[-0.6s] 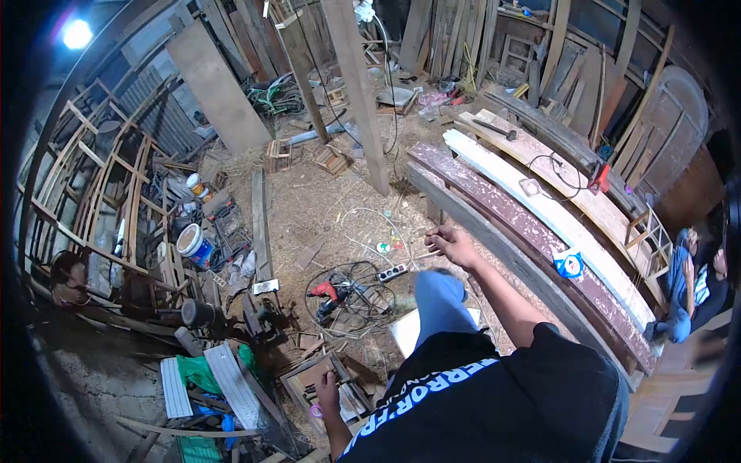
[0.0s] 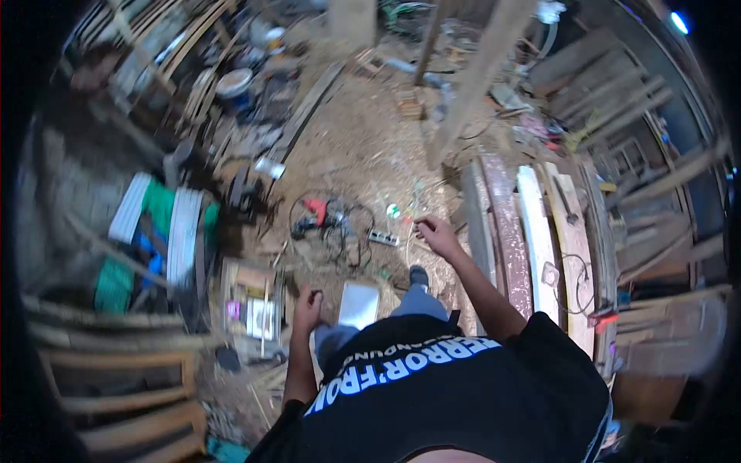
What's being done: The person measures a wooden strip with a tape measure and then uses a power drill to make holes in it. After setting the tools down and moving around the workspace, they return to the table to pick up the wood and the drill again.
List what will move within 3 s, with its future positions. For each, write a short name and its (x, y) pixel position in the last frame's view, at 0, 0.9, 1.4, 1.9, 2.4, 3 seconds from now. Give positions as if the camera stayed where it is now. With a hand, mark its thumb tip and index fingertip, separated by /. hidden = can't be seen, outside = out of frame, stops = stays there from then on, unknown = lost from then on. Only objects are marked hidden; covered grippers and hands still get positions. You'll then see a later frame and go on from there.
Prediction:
short wooden strip: hidden hidden (260, 287) (268, 287) (273, 226) (284, 210)
left hand: (320, 294)/(320, 290) (248, 327)/(251, 329) (257, 304)/(256, 303) (269, 298)/(266, 297) (270, 237)/(270, 236) (280, 219)/(281, 218)
right hand: (418, 225)/(414, 223) (312, 251)/(311, 248) (291, 222)/(292, 222) (309, 224)/(314, 226) (319, 230)/(322, 232) (318, 219)/(324, 215)

